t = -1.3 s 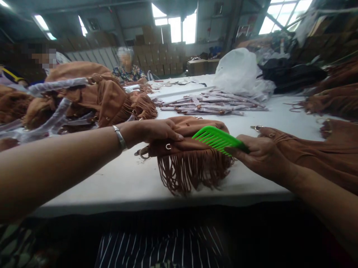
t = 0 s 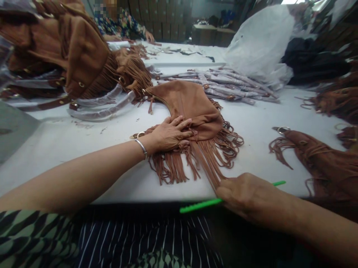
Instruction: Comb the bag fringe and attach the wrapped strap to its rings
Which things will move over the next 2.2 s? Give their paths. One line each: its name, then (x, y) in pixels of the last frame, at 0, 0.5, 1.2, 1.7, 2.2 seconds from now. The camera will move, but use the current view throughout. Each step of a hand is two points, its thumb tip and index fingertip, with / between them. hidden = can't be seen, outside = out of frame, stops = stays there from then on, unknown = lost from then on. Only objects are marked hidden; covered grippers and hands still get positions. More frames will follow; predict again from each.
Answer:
green wide-tooth comb: (219, 201) (232, 189) (234, 204) (278, 156) (253, 142)
left hand: (188, 143)/(195, 133) (189, 141)/(195, 133) (187, 139)/(189, 133) (181, 139)/(184, 125) (161, 142)/(154, 136)
right hand: (221, 199)/(225, 203) (237, 201)/(246, 203) (244, 206)/(243, 214) (266, 143)/(265, 142) (245, 137)/(248, 134)

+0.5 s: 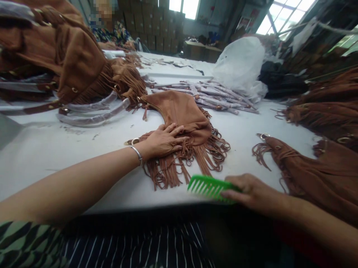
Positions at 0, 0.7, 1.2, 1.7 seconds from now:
green wide-tooth comb: (221, 191) (224, 204) (258, 159) (238, 148)
left hand: (182, 147)/(188, 139) (181, 145)/(182, 140) (175, 145)/(178, 132) (156, 148)/(149, 142)
right hand: (226, 200)/(234, 203) (232, 205)/(231, 212) (248, 149)/(247, 148) (232, 143)/(233, 141)

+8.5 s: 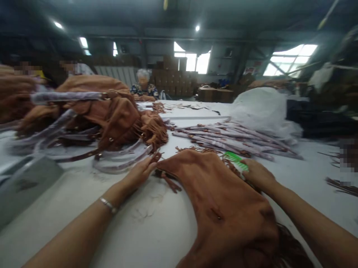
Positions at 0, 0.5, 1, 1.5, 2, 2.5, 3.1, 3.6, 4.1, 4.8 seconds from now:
brown fringed bag: (224, 205) (236, 221) (266, 247) (243, 220) (233, 201) (239, 197) (231, 194) (234, 195) (239, 197) (237, 199)
green wide-tooth comb: (239, 162) (228, 159) stops
plastic-wrapped brown strap: (147, 165) (139, 178) (125, 203) (124, 203) (128, 207) (138, 198) (130, 204) (137, 208) (134, 209) (132, 207)
left hand: (156, 163)/(159, 160) (153, 171)/(152, 180) (148, 189)/(147, 191) (150, 186)/(143, 190) (156, 182)/(150, 187) (165, 170)/(159, 174) (166, 179)/(163, 184) (164, 172)/(162, 178) (163, 174)/(159, 180) (165, 179)/(163, 184)
right hand: (243, 170)/(240, 162) (248, 197)/(240, 193) (175, 221)/(168, 195) (166, 199)/(163, 191) (172, 180)/(170, 173) (173, 179)/(172, 174) (168, 187)/(167, 183) (171, 180)/(170, 177) (170, 179)/(169, 181) (164, 183)/(169, 189)

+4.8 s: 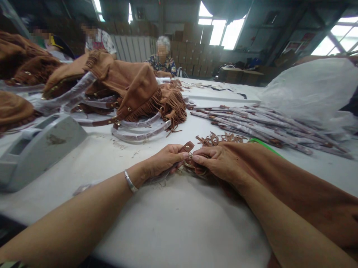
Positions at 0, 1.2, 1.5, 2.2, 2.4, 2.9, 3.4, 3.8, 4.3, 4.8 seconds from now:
brown fringed bag: (299, 190) (295, 191) (292, 188) (291, 189) (291, 188) (289, 187) (284, 187) (256, 183) (251, 181) (252, 182)
plastic-wrapped brown strap: (157, 176) (138, 171) (138, 171) (144, 176) stops
left hand: (193, 154)/(188, 160) (188, 165)/(189, 169) (188, 166)/(189, 167) (189, 166)/(188, 170) (188, 161)/(181, 167) (189, 166)/(191, 169) (186, 167)/(189, 168) (183, 169)/(187, 169) (185, 172)/(188, 171) (184, 176)/(188, 175)
right hand: (191, 158)/(194, 166) (195, 170)/(198, 175) (196, 169)/(198, 174) (196, 170)/(200, 175) (196, 168)/(200, 173) (196, 168)/(200, 172) (191, 167)/(197, 172) (189, 170)/(195, 174) (191, 172)/(195, 174) (190, 173)/(194, 177)

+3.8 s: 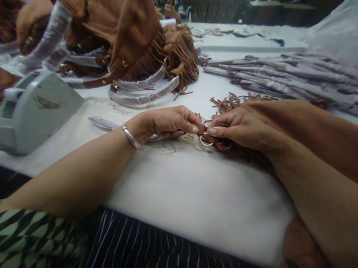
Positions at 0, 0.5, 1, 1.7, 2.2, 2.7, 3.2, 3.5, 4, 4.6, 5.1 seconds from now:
brown fringed bag: (319, 145) (312, 142) (310, 144) (349, 142) outside outside (357, 151) outside (335, 149) (329, 146) (329, 143)
plastic-wrapped brown strap: (151, 136) (151, 138) (151, 138) (152, 139) (167, 143) (184, 148) (154, 146) (152, 145) (148, 147) (148, 143) (148, 141)
left hand: (198, 132)/(202, 134) (200, 136)/(204, 136) (199, 140)/(203, 140) (202, 134)/(202, 137) unknown

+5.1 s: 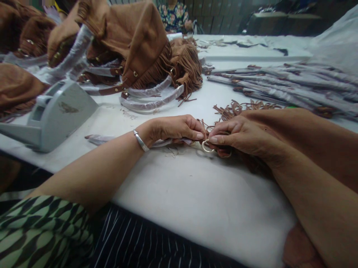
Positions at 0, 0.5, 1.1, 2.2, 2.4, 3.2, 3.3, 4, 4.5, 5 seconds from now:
brown fringed bag: (319, 149) (300, 146) (326, 151) (316, 151) (316, 151) (314, 153) (316, 155) (311, 158) (321, 166) (339, 174)
plastic-wrapped brown strap: (154, 143) (154, 143) (157, 145) (159, 146) (158, 146) (156, 141) (156, 141) (150, 143) (152, 139) (159, 133)
left hand: (204, 141)/(204, 144) (203, 144)/(197, 146) (209, 146)/(204, 151) (209, 137)/(209, 142) (209, 138)/(208, 142) (201, 149)/(193, 148) (199, 149)/(192, 148) (196, 145)/(192, 149) (191, 146)/(192, 151) (195, 148)/(189, 148)
right hand: (208, 141)/(213, 145) (207, 141)/(211, 146) (219, 131)/(220, 133) (212, 141)/(216, 144) (211, 140)/(216, 143) (205, 146)/(208, 150) (206, 144)/(207, 148) (204, 142)/(204, 141) (204, 144)/(204, 142) (205, 144)/(207, 145)

